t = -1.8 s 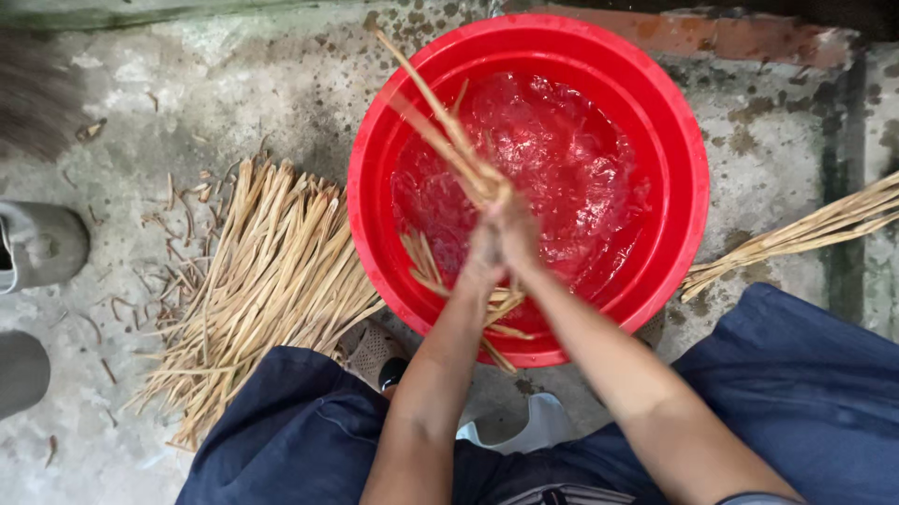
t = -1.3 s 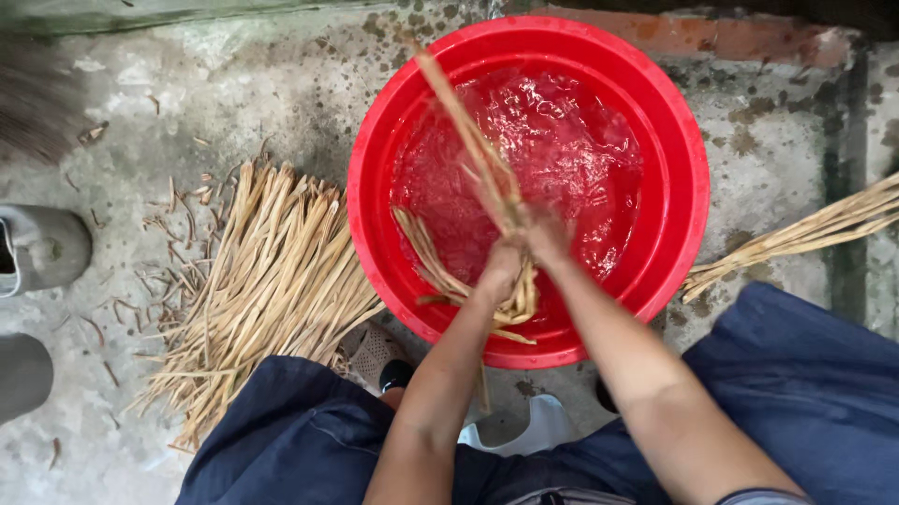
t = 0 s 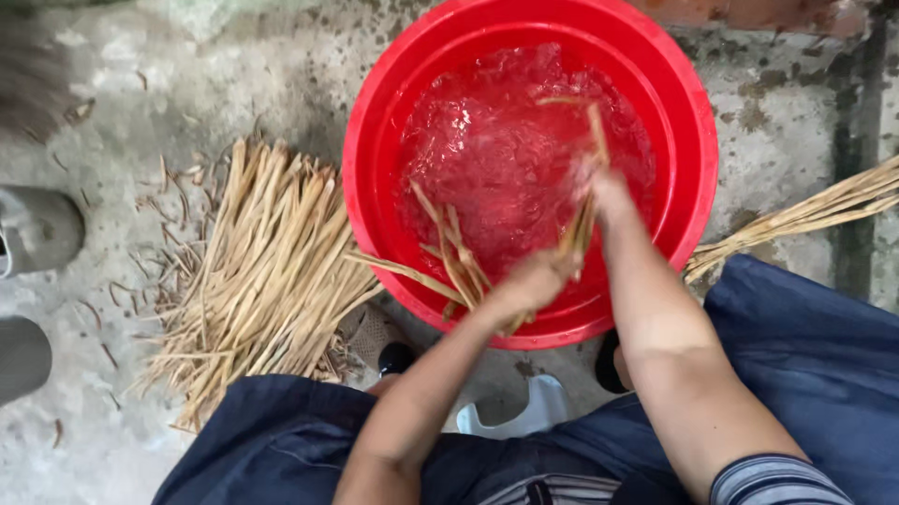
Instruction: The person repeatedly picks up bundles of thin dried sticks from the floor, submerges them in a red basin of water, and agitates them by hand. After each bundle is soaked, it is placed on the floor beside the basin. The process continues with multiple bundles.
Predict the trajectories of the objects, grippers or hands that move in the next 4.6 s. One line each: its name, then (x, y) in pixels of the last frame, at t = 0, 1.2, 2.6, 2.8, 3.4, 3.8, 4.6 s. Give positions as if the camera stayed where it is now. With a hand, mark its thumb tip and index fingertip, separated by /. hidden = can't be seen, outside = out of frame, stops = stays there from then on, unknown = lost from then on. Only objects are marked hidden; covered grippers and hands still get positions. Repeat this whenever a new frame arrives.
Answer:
bundle of thin dried sticks: (565, 252) (500, 143) (497, 153) (502, 151) (489, 148) (538, 202) (526, 225)
left hand: (575, 251)/(574, 271) (492, 204)/(498, 208) (511, 259)/(502, 258) (510, 242)/(512, 232) (538, 262)/(527, 272) (452, 314)/(452, 301) (421, 322)/(414, 323)
right hand: (583, 139)/(568, 146) (514, 206)/(508, 206) (511, 246)/(506, 245) (507, 248)/(494, 235) (492, 208)/(497, 206) (617, 120)/(584, 123) (634, 122)/(593, 125)

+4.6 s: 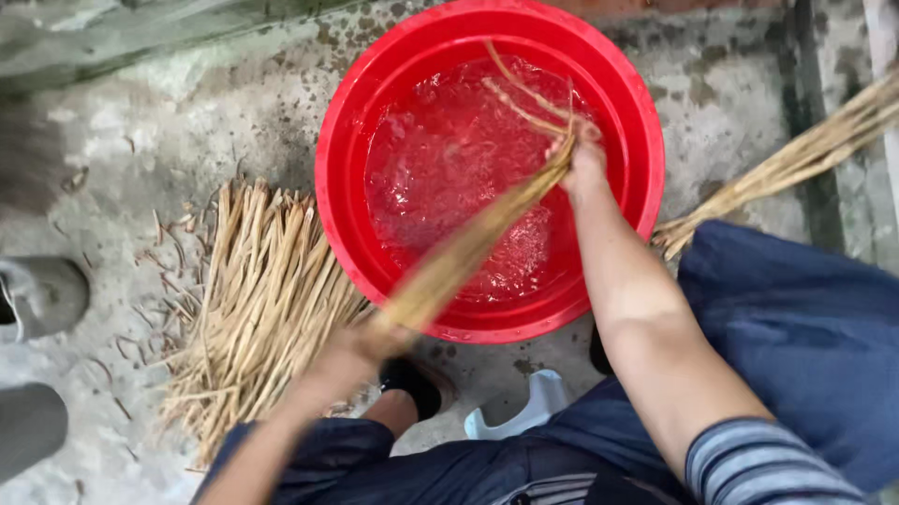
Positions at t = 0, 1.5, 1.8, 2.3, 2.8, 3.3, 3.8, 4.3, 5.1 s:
bundle of thin dried sticks: (494, 222) (510, 240) (450, 171) (517, 232) (443, 170) (452, 123) (458, 130) (501, 211) (511, 217)
left hand: (403, 325)/(399, 329) (458, 360)/(452, 359) (398, 277)/(398, 297) (472, 331)/(465, 355) (462, 285)/(461, 303) (411, 232)/(409, 218) (481, 247)/(485, 246) (451, 320)/(451, 316) (457, 327)/(450, 329)
right hand: (582, 113)/(546, 121) (520, 156)/(520, 147) (520, 136)/(502, 154) (546, 132)/(550, 128) (416, 229)/(417, 228) (599, 117)/(571, 123) (445, 231)/(449, 211) (511, 134)/(504, 144) (528, 141)/(529, 131)

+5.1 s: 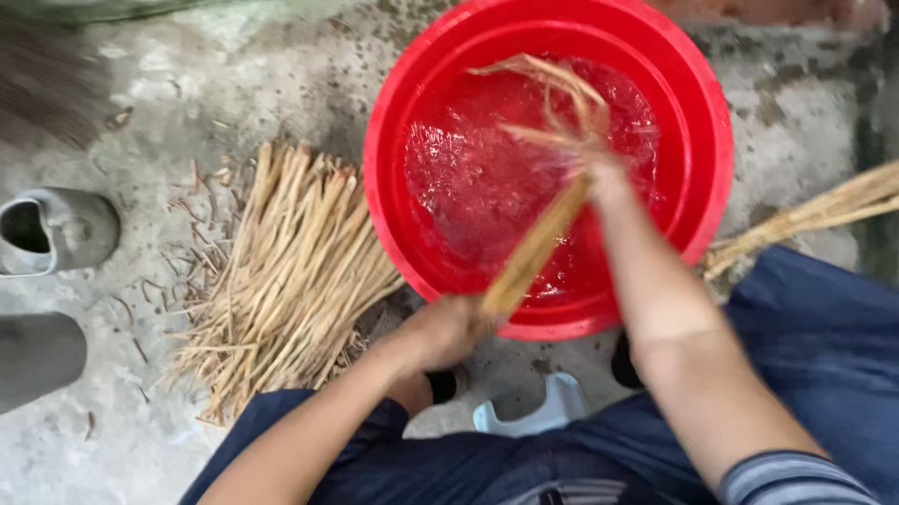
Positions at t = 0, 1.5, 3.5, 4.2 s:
bundle of thin dried sticks: (559, 213) (545, 115) hidden hidden
left hand: (494, 317)/(484, 317) (573, 189)/(592, 207) (265, 215)/(238, 205) (310, 267)/(292, 259)
right hand: (585, 138)/(585, 128) (564, 148)/(565, 150) (766, 179)/(791, 169) (595, 158)/(577, 131)

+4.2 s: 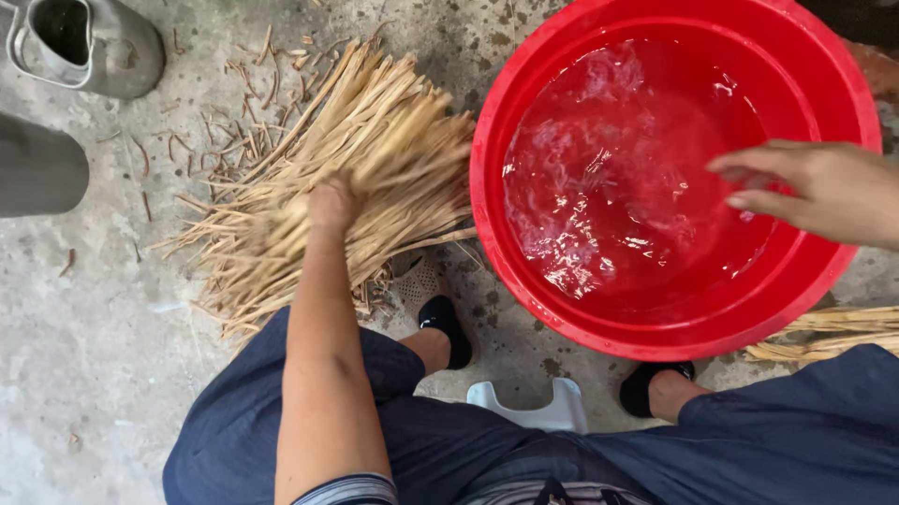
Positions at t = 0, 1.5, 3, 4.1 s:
bundle of thin dried sticks: (368, 171) (637, 128) (623, 143) (653, 157)
left hand: (365, 193)/(348, 178) (606, 176)/(610, 132) (628, 214)/(612, 216) (558, 244)/(558, 245)
right hand: (733, 205)/(722, 169) (633, 199)/(667, 179) (629, 207)/(605, 221) (560, 196)/(561, 192)

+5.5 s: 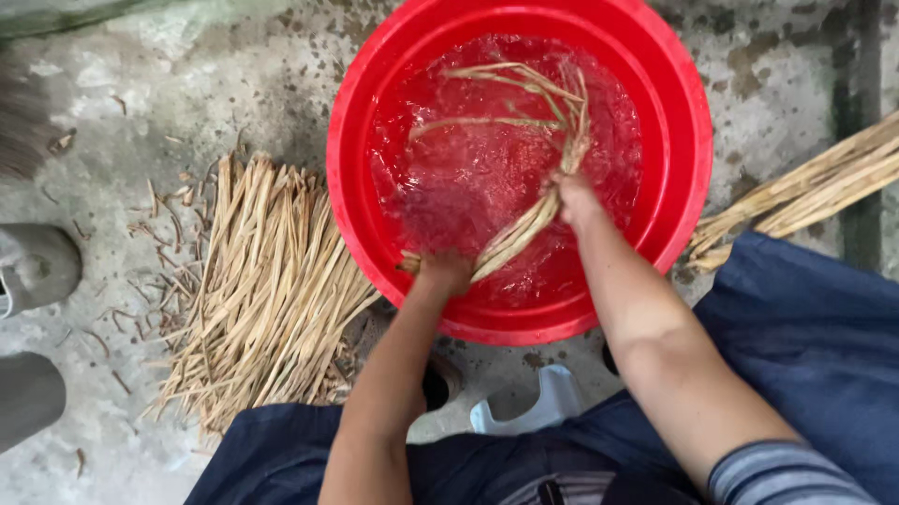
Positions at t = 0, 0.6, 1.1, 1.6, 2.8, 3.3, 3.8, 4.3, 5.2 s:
bundle of thin dried sticks: (541, 210) (482, 215) (560, 240) (538, 265) (479, 96) (481, 101) (489, 120) (484, 99) (490, 151)
left hand: (470, 279)/(469, 253) (473, 165)/(483, 171) (560, 262)/(563, 265) (565, 270)/(566, 281) (483, 202)/(498, 198) (480, 208)/(488, 200) (516, 257)/(508, 243) (503, 229)/(506, 249) (486, 249)/(482, 269)
right hand: (553, 166)/(551, 163) (481, 168)/(483, 142) (600, 100)/(586, 99) (527, 164)/(522, 164) (481, 190)/(470, 195) (493, 197)/(483, 192) (528, 230)/(526, 237) (517, 186)/(520, 184) (453, 205)/(454, 207)

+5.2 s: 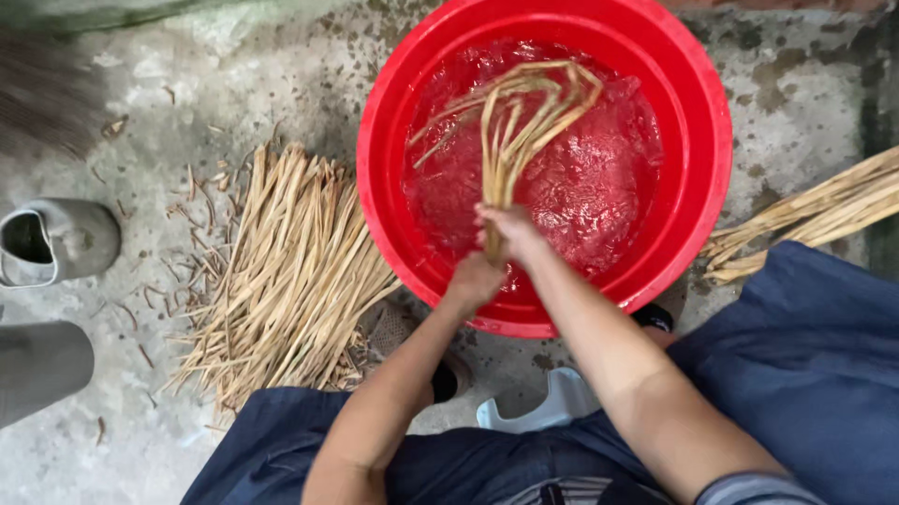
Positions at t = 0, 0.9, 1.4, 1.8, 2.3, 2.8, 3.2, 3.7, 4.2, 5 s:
bundle of thin dried sticks: (513, 151) (525, 180) (512, 144) (542, 225) (509, 152) (493, 138) (553, 223) (491, 155) (500, 90) (537, 160)
left hand: (503, 247)/(498, 267) (516, 298)/(508, 308) (471, 260)/(475, 266) (469, 343)/(479, 323) (500, 285)/(494, 292) (435, 239)/(439, 248) (498, 328)/(496, 326) (483, 285)/(476, 290) (464, 196)/(465, 191) (520, 266)/(525, 271)
right hand: (474, 201)/(475, 204) (516, 167)/(507, 169) (481, 173)/(459, 183) (582, 115)/(566, 124) (476, 205)/(475, 205) (507, 139)/(493, 148) (560, 140)/(557, 140) (444, 212)/(448, 207) (654, 102)/(646, 105) (515, 157)/(514, 151)

